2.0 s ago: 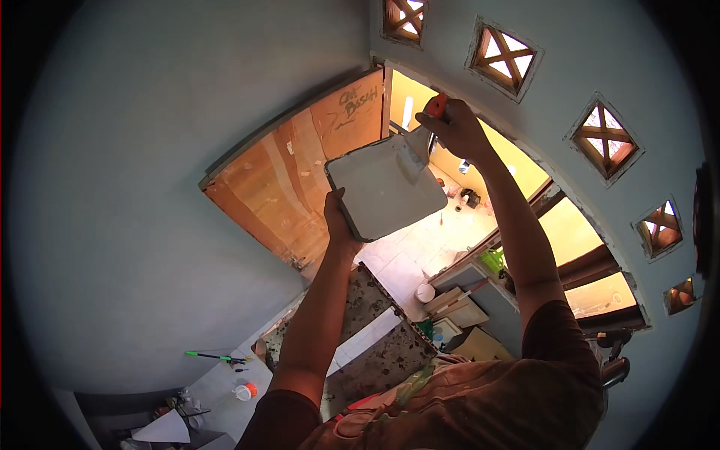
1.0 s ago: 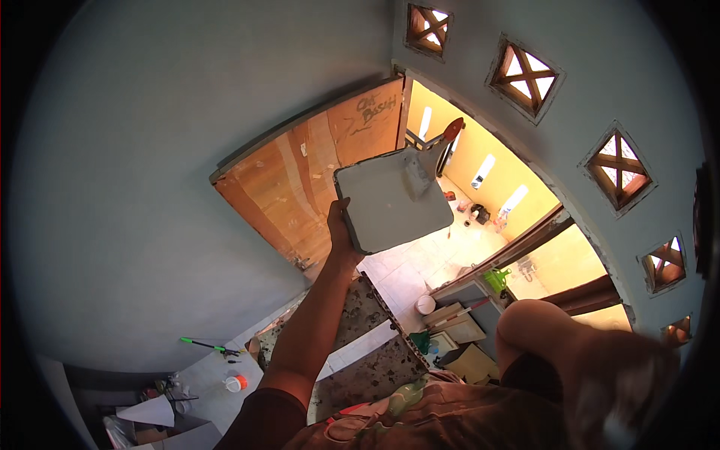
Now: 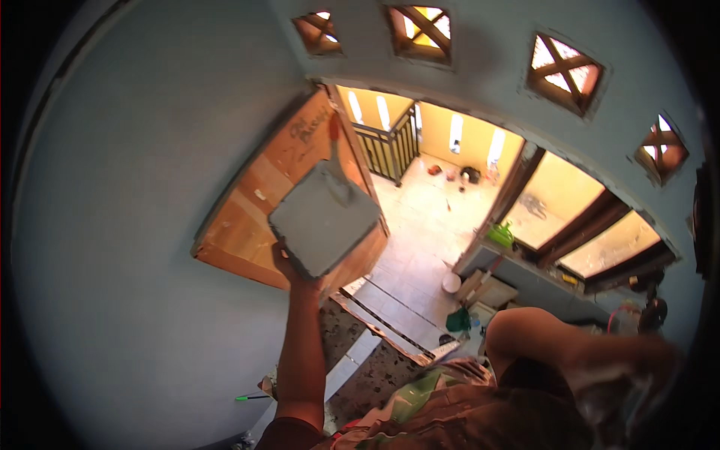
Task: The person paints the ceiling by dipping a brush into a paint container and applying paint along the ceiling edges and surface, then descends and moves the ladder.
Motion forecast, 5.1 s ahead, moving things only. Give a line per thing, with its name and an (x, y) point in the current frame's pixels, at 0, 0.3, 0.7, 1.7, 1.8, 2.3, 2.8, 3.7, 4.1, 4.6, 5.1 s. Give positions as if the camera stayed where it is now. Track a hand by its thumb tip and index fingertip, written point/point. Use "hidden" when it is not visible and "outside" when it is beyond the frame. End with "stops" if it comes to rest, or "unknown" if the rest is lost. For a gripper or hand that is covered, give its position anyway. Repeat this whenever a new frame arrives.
square paint container: (324, 220) (312, 221) (308, 223) (310, 223) (313, 221) (327, 216) (322, 211) (322, 209) (322, 218) (336, 212) (339, 214)
paintbrush with red-tipped handle: (335, 164) (317, 163) (312, 163) (316, 165) (320, 163) (336, 164) (327, 160) (327, 159) (329, 166) (352, 157) (340, 175)
left hand: (279, 243)/(297, 226) (274, 241)/(290, 226) (274, 240)/(287, 221) (275, 240)/(288, 222) (277, 237)/(290, 221) (286, 240)/(302, 221) (285, 235)/(300, 217) (285, 234)/(300, 215) (284, 241)/(298, 218) (293, 229)/(313, 213) (301, 228)/(322, 217)

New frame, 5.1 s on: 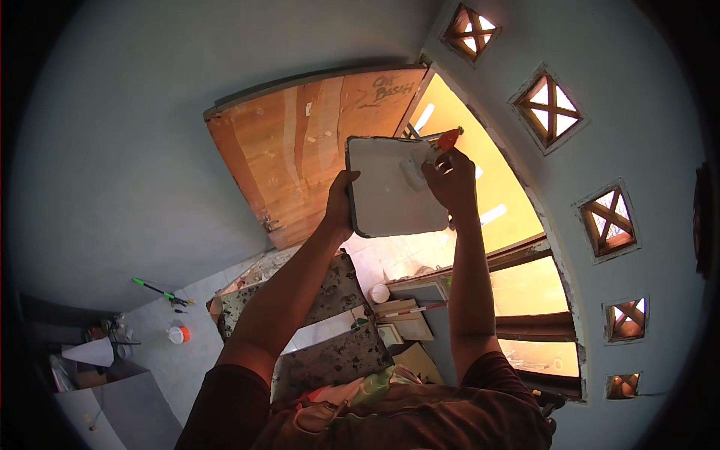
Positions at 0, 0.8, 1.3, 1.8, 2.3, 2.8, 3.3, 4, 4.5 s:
square paint container: (397, 187) (387, 183) (394, 185) (392, 185) (388, 186) (378, 175) (368, 165) (370, 159) (379, 162)
paintbrush with red-tipped handle: (429, 159) (418, 179) (418, 171) (435, 181) (440, 241) (447, 220) (449, 218) (425, 204) (430, 208)
left hand: (356, 172)/(377, 176) (353, 169)/(374, 172) (361, 171)/(383, 174) (356, 170)/(377, 172) (352, 168)/(375, 169) (344, 171)/(358, 169) (338, 163)/(349, 151) (334, 160)/(348, 147) (336, 162)/(355, 148)
right hand: (423, 163)/(437, 163) (409, 182)/(417, 178) (407, 174)/(416, 172) (435, 185)/(439, 176) (443, 255)/(438, 235) (466, 226)/(467, 221) (483, 246)/(474, 231) (436, 230)/(431, 219) (439, 249)/(432, 230)

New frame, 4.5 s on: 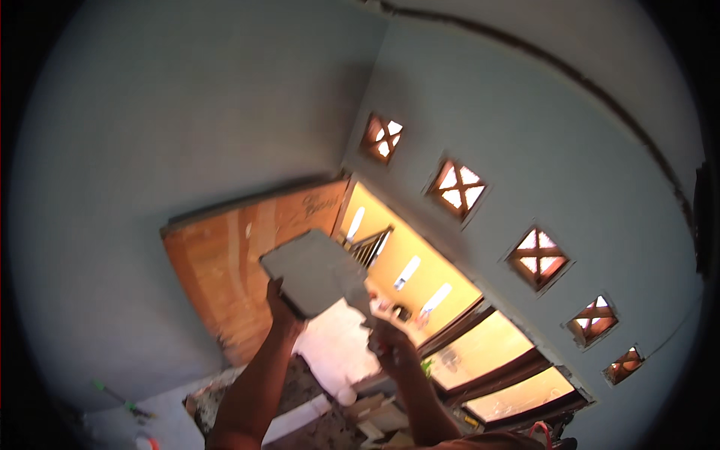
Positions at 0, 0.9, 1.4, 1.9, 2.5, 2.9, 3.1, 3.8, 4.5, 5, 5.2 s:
square paint container: (313, 272) (306, 276) (307, 275) (309, 275) (304, 284) (310, 285) stops
paintbrush with red-tipped handle: (362, 304) (365, 296) (367, 254) (397, 116) (396, 22) (411, 14) (419, 16) (394, 11) (523, 69) (420, 23) (396, 15)
left hand: (276, 277)/(291, 263) (270, 285)/(283, 279) (267, 285)/(284, 278) (269, 286)/(286, 279) (266, 297)/(282, 289) stops
right hand: (378, 335)/(369, 321) (369, 314)/(374, 304) (380, 275)/(379, 264) (408, 140)/(408, 145) (396, 27)/(401, 31) (412, 18)/(414, 21) (426, 24)/(425, 25) (402, 18)/(400, 20) (522, 91)/(518, 88) (439, 32)/(433, 32) (410, 20)/(406, 23)

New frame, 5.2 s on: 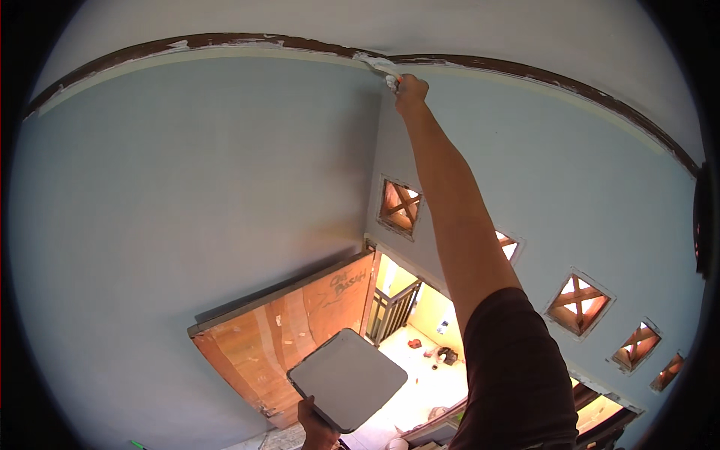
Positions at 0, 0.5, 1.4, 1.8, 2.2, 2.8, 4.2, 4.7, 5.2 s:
paintbrush with red-tipped handle: (387, 69) (390, 63) (484, 67) (573, 110) (461, 72) (601, 99) (560, 88) (684, 194) (574, 400)
left hand: (307, 398)/(323, 387) (309, 401)/(323, 388) (311, 400)/(326, 388) (310, 397)/(328, 386) (306, 394)/(322, 384) (307, 390)/(325, 376) (305, 393)/(323, 377) (307, 392)/(326, 376) (299, 383)/(317, 371)
right hand: (403, 72)/(400, 76) (401, 68)/(399, 69) (510, 85)/(506, 85) (594, 144)/(587, 137) (491, 85)/(481, 83) (627, 122)/(620, 117) (580, 105)/(577, 104) (686, 251)/(681, 234) (564, 419)/(563, 417)

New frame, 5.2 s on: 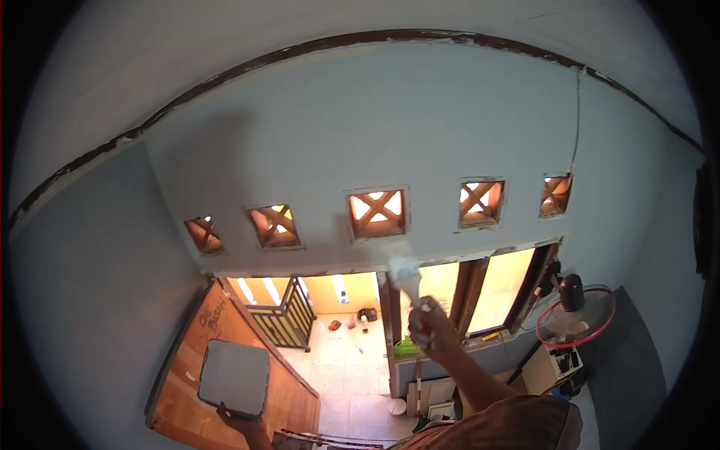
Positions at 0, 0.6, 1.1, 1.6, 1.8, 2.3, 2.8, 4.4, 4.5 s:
paintbrush with red-tipped handle: (412, 289) (435, 219) (438, 18) (426, 56) (444, 40) (599, 12) (479, 15) outside outside
left hand: (217, 406)/(223, 391) (215, 405)/(218, 390) (215, 399)/(220, 382) (215, 398)/(221, 380) stops
right hand: (417, 309)/(415, 308) (445, 243)/(440, 256) (433, 44)/(420, 60) (425, 74)/(421, 85) (443, 53)/(433, 60) (609, 64)/(576, 72) (480, 39)/(469, 59) outside/(523, 29) outside/(518, 31)

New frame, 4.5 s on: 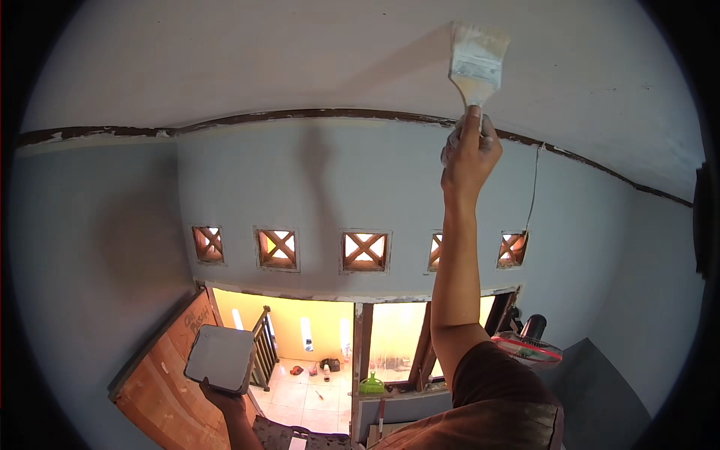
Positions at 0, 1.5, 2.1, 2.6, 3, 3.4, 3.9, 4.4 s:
paintbrush with red-tipped handle: (476, 85) (537, 99) (491, 84) (462, 79) (431, 67) (367, 61) (350, 64) (329, 56)
right hand: (473, 113)/(462, 133) (519, 99)/(507, 104) (474, 90)/(458, 96) (437, 86)/(419, 94) (397, 73)/(382, 87) (317, 72)/(312, 87) (309, 83)/(306, 96) (285, 77)/(283, 92)

